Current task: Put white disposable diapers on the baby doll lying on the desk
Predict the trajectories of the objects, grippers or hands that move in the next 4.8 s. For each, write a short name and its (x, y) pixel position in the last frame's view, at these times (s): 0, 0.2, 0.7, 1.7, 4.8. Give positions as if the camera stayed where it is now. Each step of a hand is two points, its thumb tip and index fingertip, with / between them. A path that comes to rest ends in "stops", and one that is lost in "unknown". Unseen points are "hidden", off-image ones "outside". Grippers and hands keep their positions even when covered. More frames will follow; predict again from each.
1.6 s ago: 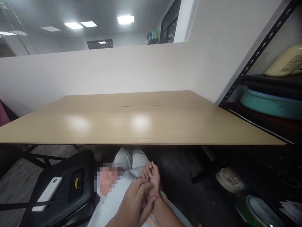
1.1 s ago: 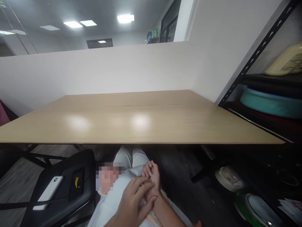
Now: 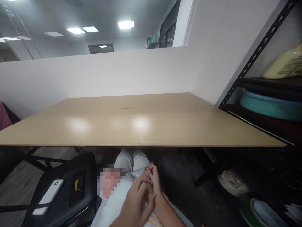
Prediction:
white disposable diaper: (153, 221) (153, 221) (153, 221) (148, 209) (148, 188)
left hand: (152, 195)/(154, 193) (153, 196)/(156, 188) (153, 196)/(156, 185) (136, 201)/(142, 187) (119, 218)/(119, 192)
right hand: (150, 159)/(150, 170) (151, 159)/(151, 170) (150, 161)/(151, 170) (150, 185)/(149, 186) (154, 192)/(155, 193)

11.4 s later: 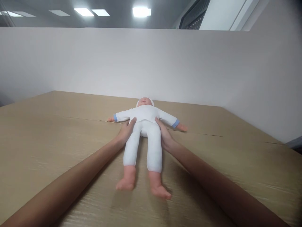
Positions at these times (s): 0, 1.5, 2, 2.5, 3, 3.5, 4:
left hand: (136, 116)/(137, 120) (139, 125)/(139, 122) (137, 139)/(135, 137) outside outside unknown
right hand: (154, 117)/(146, 119) (154, 140)/(157, 127) (156, 146)/(155, 136) outside outside unknown

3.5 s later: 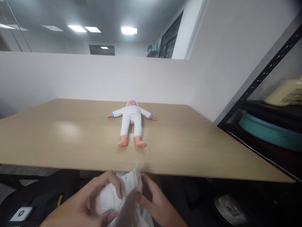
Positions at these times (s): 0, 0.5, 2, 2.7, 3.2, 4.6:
baby doll in white outfit: (132, 115) (132, 115) (132, 115) (132, 115) (133, 114) (136, 111)
white disposable diaper: (125, 202) (134, 147) (132, 145) (129, 160) (129, 161) (132, 145)
left hand: (113, 212)/(115, 197) (122, 136)/(124, 131) (123, 127)/(122, 130) (120, 139)/(140, 134) (137, 140)/(140, 139) (137, 110)/(138, 106)
right hand: (134, 192)/(131, 177) (138, 131)/(139, 135) (128, 139)/(128, 129) (125, 168)/(121, 150) (126, 171)/(121, 152) (123, 133)/(124, 126)

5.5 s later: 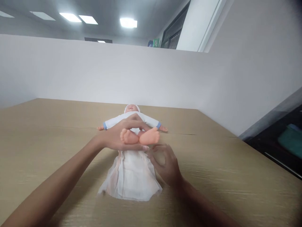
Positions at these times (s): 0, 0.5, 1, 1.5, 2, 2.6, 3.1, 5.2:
baby doll in white outfit: (134, 129) (133, 130) (133, 132) (133, 131) (132, 131) (133, 132) (134, 149) (135, 144)
white disposable diaper: (132, 172) (132, 172) (132, 172) (132, 172) (132, 172) (133, 159) (135, 181) (135, 147)
left hand: (148, 152)/(150, 138) (132, 182)/(140, 158) (109, 176)/(120, 169) (111, 180)/(120, 169) (113, 185)/(124, 169) (113, 181)/(118, 165) outside/(122, 202) (123, 130)/(127, 132)
right hand: (150, 153)/(153, 151) (154, 164)/(147, 155) (160, 166)/(147, 166) (158, 167)/(149, 167) (150, 198)/(142, 167) (156, 161)/(150, 160) (157, 175)/(156, 180) (150, 134)/(146, 132)

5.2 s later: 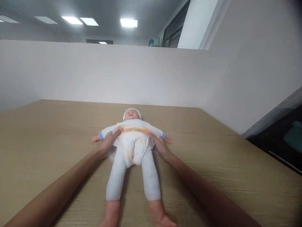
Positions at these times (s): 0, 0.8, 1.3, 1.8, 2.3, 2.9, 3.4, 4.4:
white disposable diaper: (134, 145) (134, 147) (132, 147) (133, 150) (132, 154) (132, 154) (130, 153) (131, 151)
left hand: (122, 129)/(126, 131) (121, 130)/(125, 132) (121, 132)/(122, 138) (140, 132)/(142, 132) (148, 149)/(149, 143) (148, 149)/(149, 139) (145, 147)/(147, 123) (132, 129)/(136, 125)
right hand: (149, 133)/(145, 131) (149, 131)/(144, 132) (145, 137)/(145, 139) (155, 151)/(158, 150) (154, 157)/(161, 160) (156, 141)/(162, 149) (139, 132)/(145, 138) (145, 145)/(137, 135)

